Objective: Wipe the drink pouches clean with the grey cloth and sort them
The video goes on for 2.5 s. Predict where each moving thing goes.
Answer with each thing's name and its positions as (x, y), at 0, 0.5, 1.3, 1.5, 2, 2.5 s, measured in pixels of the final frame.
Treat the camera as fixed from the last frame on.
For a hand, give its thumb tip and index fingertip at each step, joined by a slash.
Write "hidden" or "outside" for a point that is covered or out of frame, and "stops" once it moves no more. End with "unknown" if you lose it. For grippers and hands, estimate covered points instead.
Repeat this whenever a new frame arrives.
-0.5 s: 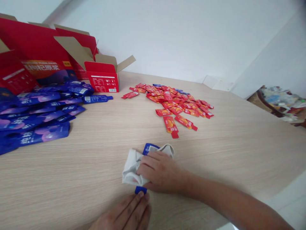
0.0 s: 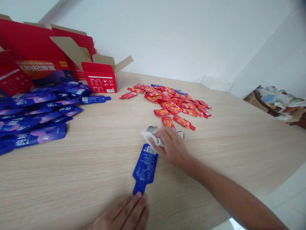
grey cloth: (156, 137) (160, 135) (160, 141) (160, 142) (158, 144) (157, 145)
blue drink pouch: hidden hidden (145, 150) (110, 145) (57, 90) hidden
right hand: (151, 144)/(153, 142) (158, 134)/(160, 134) (162, 135)/(164, 136) (161, 137)/(163, 137) (158, 140)/(159, 140) (156, 142)/(157, 143)

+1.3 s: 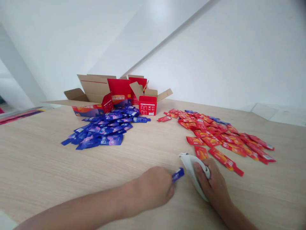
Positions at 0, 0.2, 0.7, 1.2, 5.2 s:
grey cloth: (193, 171) (192, 172) (189, 174) (186, 175) hidden
blue drink pouch: (177, 175) (150, 159) (128, 113) hidden hidden
left hand: (172, 189)/(169, 191) (155, 157)/(152, 162) (129, 109)/(130, 111) (143, 134)/(143, 135) unknown
right hand: (196, 165)/(198, 168) (195, 167)/(196, 168) (191, 170)/(192, 170) (189, 171)/(190, 173) (217, 124)/(218, 123)

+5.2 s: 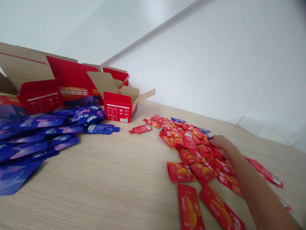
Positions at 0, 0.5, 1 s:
blue drink pouch: (209, 137) (220, 129) (207, 192)
right hand: (208, 141)/(210, 138) (221, 132)/(223, 131) (214, 201)/(205, 187)

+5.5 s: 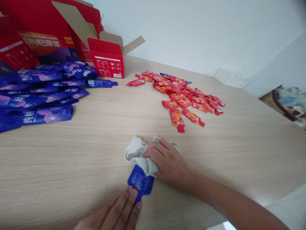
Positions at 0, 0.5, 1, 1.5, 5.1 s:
grey cloth: (142, 157) (129, 184) (165, 131) (170, 128) (139, 155)
right hand: (148, 162)/(144, 159) (143, 182)/(137, 182) (168, 134)/(165, 130) (173, 126)/(175, 124) (147, 163)/(143, 159)

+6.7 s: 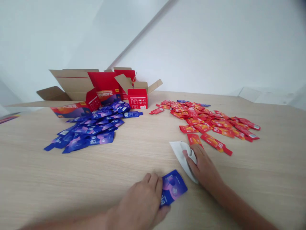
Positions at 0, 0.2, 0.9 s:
blue drink pouch: (171, 187) (170, 174) hidden
left hand: (163, 208)/(161, 187) (158, 193)/(162, 190) unknown

